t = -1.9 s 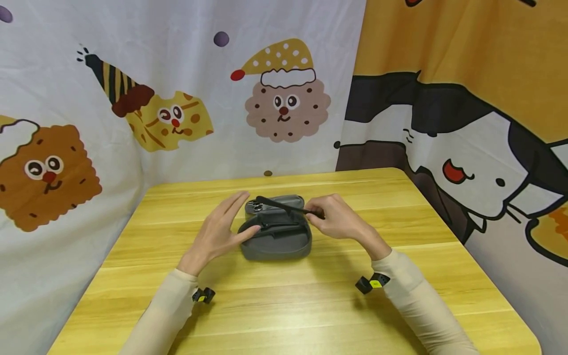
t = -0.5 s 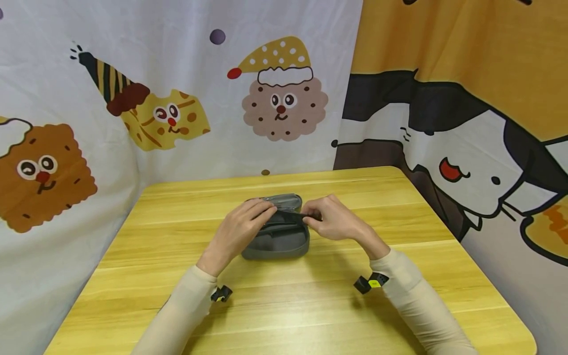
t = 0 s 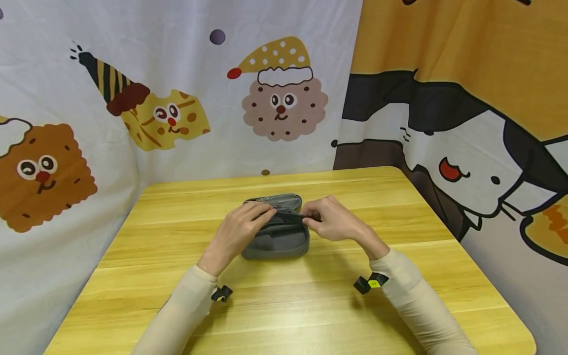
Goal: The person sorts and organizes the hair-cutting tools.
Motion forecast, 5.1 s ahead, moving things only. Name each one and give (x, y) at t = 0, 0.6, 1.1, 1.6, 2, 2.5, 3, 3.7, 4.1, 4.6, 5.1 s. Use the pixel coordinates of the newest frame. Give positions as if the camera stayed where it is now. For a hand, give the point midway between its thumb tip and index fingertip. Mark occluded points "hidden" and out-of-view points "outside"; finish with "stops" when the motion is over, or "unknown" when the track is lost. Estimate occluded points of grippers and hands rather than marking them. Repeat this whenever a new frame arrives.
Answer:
left hand: (271, 216) (271, 217) (266, 218) (251, 220) (244, 230) (243, 233) (244, 236) (245, 236) (249, 239) (255, 239) (256, 240)
right hand: (302, 222) (301, 221) (296, 213) (304, 202) (312, 204) (310, 215) (306, 226) stops

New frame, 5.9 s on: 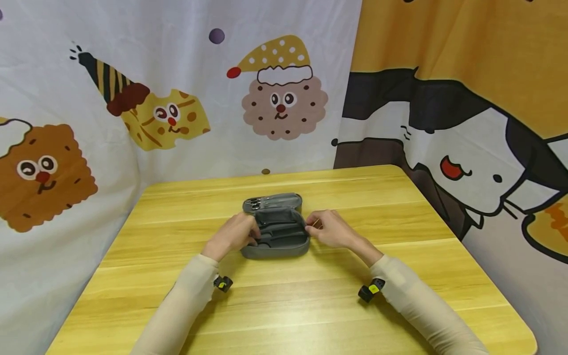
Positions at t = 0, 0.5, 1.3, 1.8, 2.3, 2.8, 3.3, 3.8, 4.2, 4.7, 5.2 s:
left hand: (259, 243) (258, 243) (267, 238) (259, 209) (239, 192) (239, 199) (246, 207) (246, 208) (245, 206) (244, 202) (243, 200)

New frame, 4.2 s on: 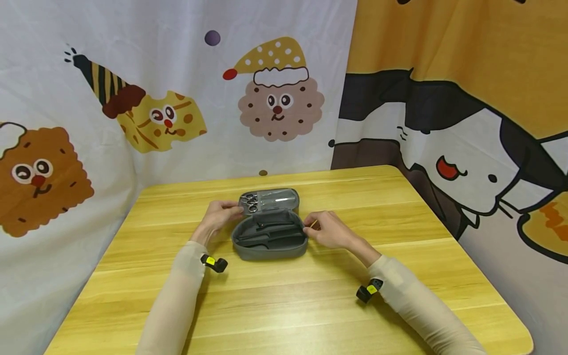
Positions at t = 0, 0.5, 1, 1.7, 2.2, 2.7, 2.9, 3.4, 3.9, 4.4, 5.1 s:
left hand: (243, 208) (241, 203) (240, 202) (241, 206) (240, 213) (240, 218) (240, 219) (240, 222) (240, 224) (240, 221) (268, 228)

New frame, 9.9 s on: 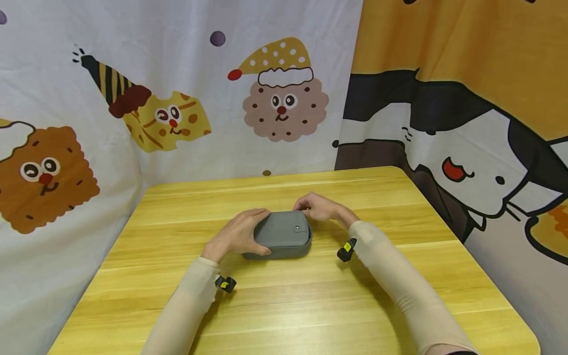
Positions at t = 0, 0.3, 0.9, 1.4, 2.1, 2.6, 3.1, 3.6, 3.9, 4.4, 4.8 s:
right hand: (297, 216) (297, 215) (301, 211) (307, 213) (315, 220) (316, 226) (318, 237) (317, 244) (315, 248) (312, 251) (309, 253)

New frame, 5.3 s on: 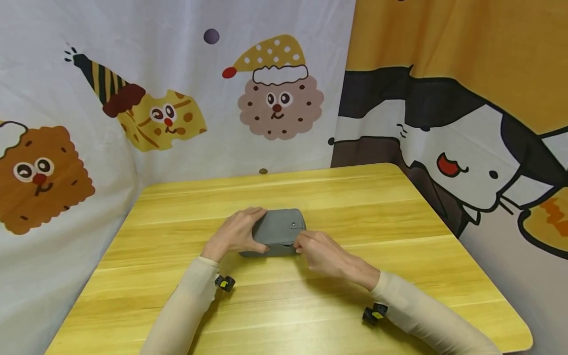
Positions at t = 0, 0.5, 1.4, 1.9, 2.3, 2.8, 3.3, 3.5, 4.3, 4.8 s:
right hand: (300, 253) (291, 253) (287, 257) (285, 238) (286, 231) stops

